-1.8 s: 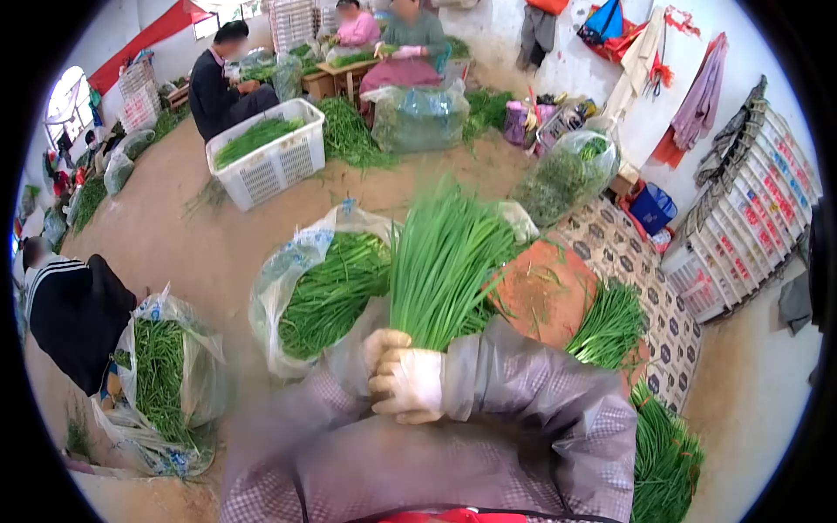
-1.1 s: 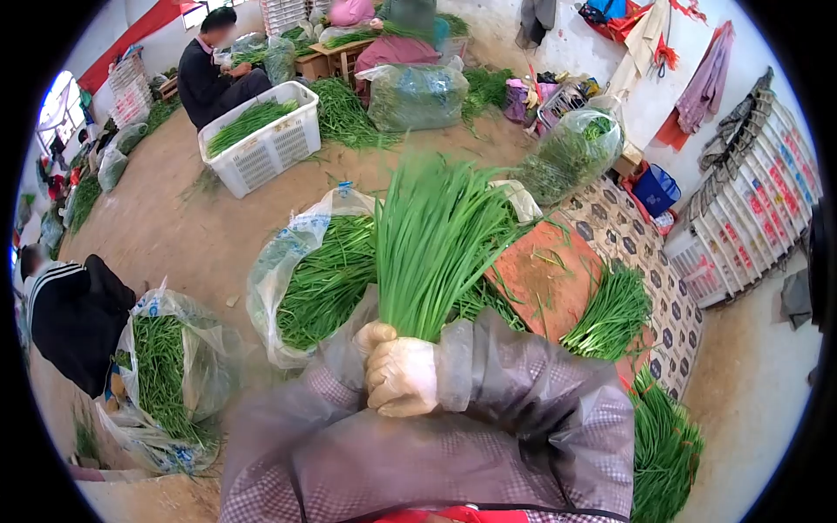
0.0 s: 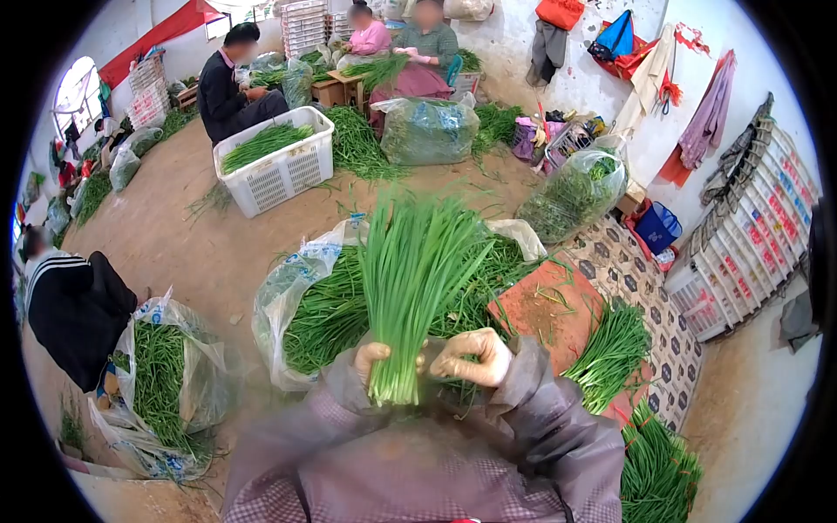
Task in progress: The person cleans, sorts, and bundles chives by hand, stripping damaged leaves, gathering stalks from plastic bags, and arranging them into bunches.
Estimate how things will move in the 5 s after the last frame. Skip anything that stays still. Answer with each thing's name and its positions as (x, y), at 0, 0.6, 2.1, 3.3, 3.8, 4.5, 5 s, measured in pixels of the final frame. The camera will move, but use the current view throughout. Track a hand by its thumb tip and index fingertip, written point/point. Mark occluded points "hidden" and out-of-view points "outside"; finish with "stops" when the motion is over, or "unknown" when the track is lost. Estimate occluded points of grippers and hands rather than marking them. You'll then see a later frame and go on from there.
bunch of green chives: (411, 290) (414, 288) (569, 300) (604, 274) (586, 278) (584, 289) (579, 291)
left hand: (388, 350)/(420, 341) (392, 355)/(424, 345) (482, 380)/(488, 317) (607, 312)/(611, 299) (592, 302)/(587, 256) (530, 307)/(522, 295) (508, 318)/(507, 316)
right hand: (445, 370)/(438, 369) (452, 345)/(445, 319) (513, 355)/(510, 323) (571, 312)/(579, 280) (590, 267)/(584, 253) (601, 265)/(591, 256) (603, 274)/(595, 265)

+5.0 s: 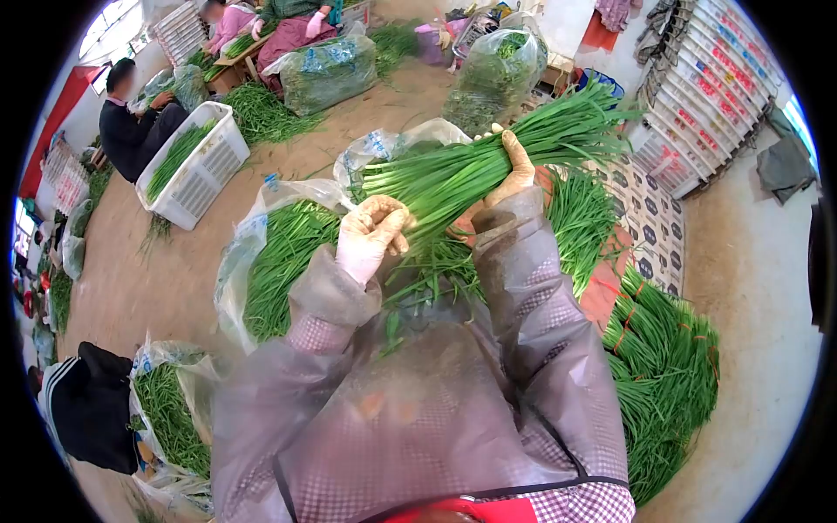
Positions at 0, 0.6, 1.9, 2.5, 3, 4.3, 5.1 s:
bunch of green chives: (487, 162) (503, 168) (525, 186) (521, 187) (523, 182) (551, 181) (559, 199)
left hand: (404, 217)/(405, 216) (435, 204)/(432, 173) (415, 221)/(413, 209) (409, 212)/(404, 209) (456, 222)/(453, 214) (351, 223)/(355, 233) (456, 242)/(453, 227)
right hand: (508, 135)/(497, 129) (509, 153)/(494, 140) (574, 165)/(557, 145) (565, 164)/(548, 151) (548, 161)/(543, 152) (617, 169)/(592, 143) (631, 183)/(605, 147)

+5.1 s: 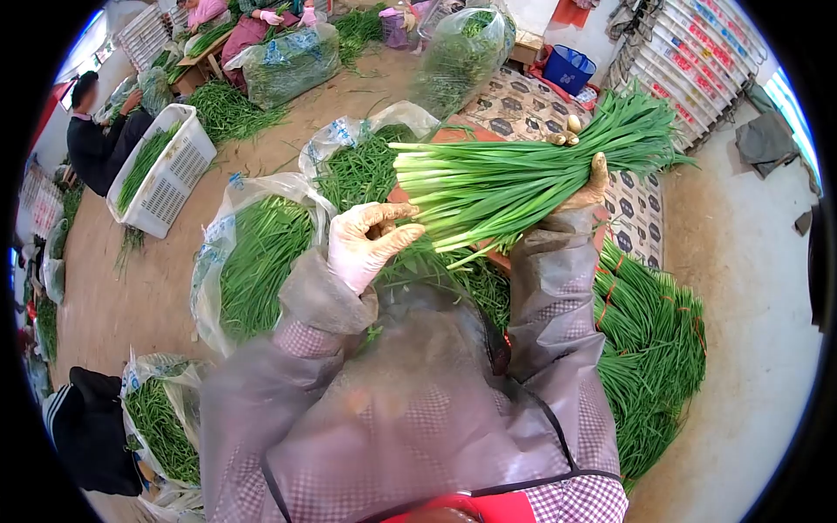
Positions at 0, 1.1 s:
left hand: (415, 231)/(411, 215) (377, 187)/(385, 180)
right hand: (603, 158)/(573, 121) (612, 164)/(586, 134)

